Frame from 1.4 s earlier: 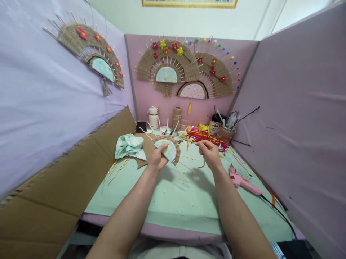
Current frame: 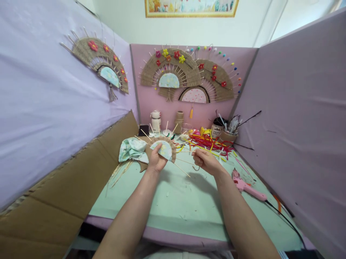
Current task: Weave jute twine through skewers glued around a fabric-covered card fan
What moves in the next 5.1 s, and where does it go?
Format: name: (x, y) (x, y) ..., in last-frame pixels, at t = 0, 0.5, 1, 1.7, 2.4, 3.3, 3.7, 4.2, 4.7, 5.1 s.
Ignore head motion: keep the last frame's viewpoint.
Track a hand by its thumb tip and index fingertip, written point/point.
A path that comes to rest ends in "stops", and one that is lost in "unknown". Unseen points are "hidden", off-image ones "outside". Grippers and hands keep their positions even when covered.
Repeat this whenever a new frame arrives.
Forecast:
fabric-covered card fan with skewers: (163, 148) (160, 148) (168, 151) (162, 146) (156, 145) (156, 146) (163, 147) (171, 149) (169, 148) (163, 145)
strand of jute twine: (192, 155) (186, 156) (175, 167) (176, 164) (178, 162) (168, 166) (176, 160) (187, 153) (188, 152) (192, 148)
left hand: (163, 143)/(163, 141) (158, 143)/(157, 140) (170, 149)/(169, 143) (161, 141)/(170, 140) (156, 140)/(161, 137) (155, 141)/(159, 137) (162, 143)/(166, 139) (177, 150)/(178, 148) (175, 149)/(177, 147) (170, 147)/(171, 144)
right hand: (195, 150)/(193, 155) (185, 155)/(187, 161) (173, 168)/(175, 174) (175, 164)/(177, 171) (178, 163)/(178, 167) (170, 169)/(165, 167) (177, 159)/(175, 162) (187, 152)/(185, 155) (188, 151)/(187, 154) (194, 149)/(193, 150)

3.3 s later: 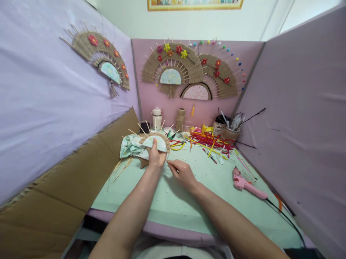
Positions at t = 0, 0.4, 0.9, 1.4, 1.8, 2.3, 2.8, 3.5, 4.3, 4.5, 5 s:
fabric-covered card fan with skewers: (156, 142) (163, 144) (171, 146) (169, 145) (164, 142) (176, 149) (175, 149) (171, 147) (177, 153) stops
strand of jute twine: (168, 163) (177, 157) (187, 150) (188, 149) (193, 146) (191, 147) (193, 148) (198, 144) (193, 152) (192, 150) (191, 149)
left hand: (155, 138)/(160, 134) (163, 140)/(167, 136) (177, 147)/(179, 145) (175, 146)/(177, 144) (170, 144)/(171, 141) (181, 152)/(183, 149) (181, 152)/(187, 150) (177, 149)/(180, 147) (182, 161)/(186, 156) (184, 161)/(189, 155) (181, 158)/(188, 151)
right hand: (170, 166)/(165, 163) (177, 156)/(175, 159) (187, 150)/(186, 152) (188, 149)/(188, 151) (195, 147)/(193, 148) (192, 148)/(190, 149) (192, 147)/(191, 149) (200, 144)/(198, 145) (193, 152)/(195, 155) (190, 148)/(190, 152) (191, 147)/(190, 150)

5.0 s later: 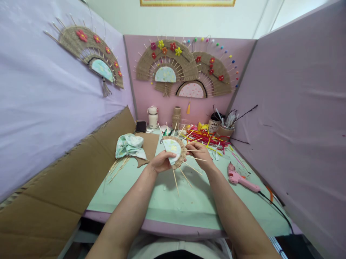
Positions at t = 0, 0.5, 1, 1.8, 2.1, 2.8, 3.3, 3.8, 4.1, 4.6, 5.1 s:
strand of jute twine: (187, 147) (188, 145) (192, 140) (187, 149) (187, 149) (190, 157) (192, 159) (187, 151) (187, 150) (188, 148) (189, 147)
right hand: (187, 145)/(186, 148) (192, 141)/(190, 144) (194, 141)/(193, 142) (186, 147)/(188, 150) (186, 149)/(186, 152) (192, 156)/(192, 160) (193, 156)/(195, 160) (186, 151)/(185, 154) (186, 149)/(185, 152) (186, 147)/(186, 150) (189, 146)/(188, 150)

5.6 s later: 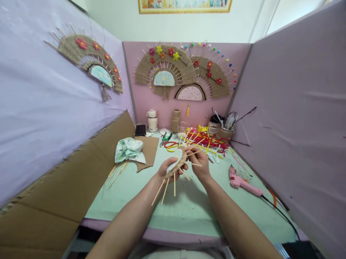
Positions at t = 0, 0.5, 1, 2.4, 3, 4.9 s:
fabric-covered card fan with skewers: (176, 162) (185, 152) (183, 156) (177, 162) stops
strand of jute twine: (187, 149) (197, 145) (186, 151) (178, 157) (180, 158) (179, 169)
left hand: (179, 157)/(187, 160) (183, 160)/(185, 163) (184, 159)/(182, 147) (175, 156)/(173, 145) (175, 156)/(174, 146) (177, 156)/(176, 147)
right hand: (188, 150)/(186, 151) (199, 143)/(197, 147) (188, 149)/(186, 154) (178, 157)/(178, 160) (181, 157)/(180, 160) (181, 171)/(177, 168)

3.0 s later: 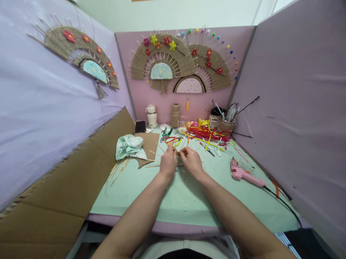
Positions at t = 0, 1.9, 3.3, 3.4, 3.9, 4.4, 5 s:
strand of jute twine: (180, 153) (179, 163) hidden hidden hidden hidden hidden
pink hot glue gun: (244, 176) (244, 176) (244, 176) (244, 176) (242, 172) (237, 164) (190, 171)
right hand: (181, 151)/(180, 154) (181, 166)/(177, 163) (242, 167)/(242, 164) (246, 172)/(250, 167) (247, 179)/(246, 172) (238, 169)/(233, 164) (191, 176)/(190, 171)

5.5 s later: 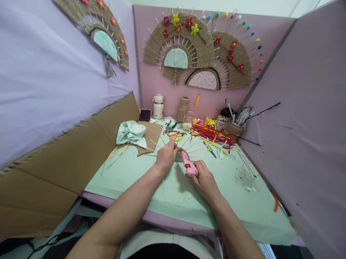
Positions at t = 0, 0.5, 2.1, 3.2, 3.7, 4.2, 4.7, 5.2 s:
pink hot glue gun: (189, 165) (189, 166) (237, 176) (241, 181) stops
right hand: (188, 171)/(189, 168) (188, 171)/(189, 169) (236, 182)/(242, 182) (184, 148)/(183, 152) (184, 148)/(184, 152) (184, 149)/(183, 152) (186, 149)/(184, 149) (184, 149)/(181, 150)

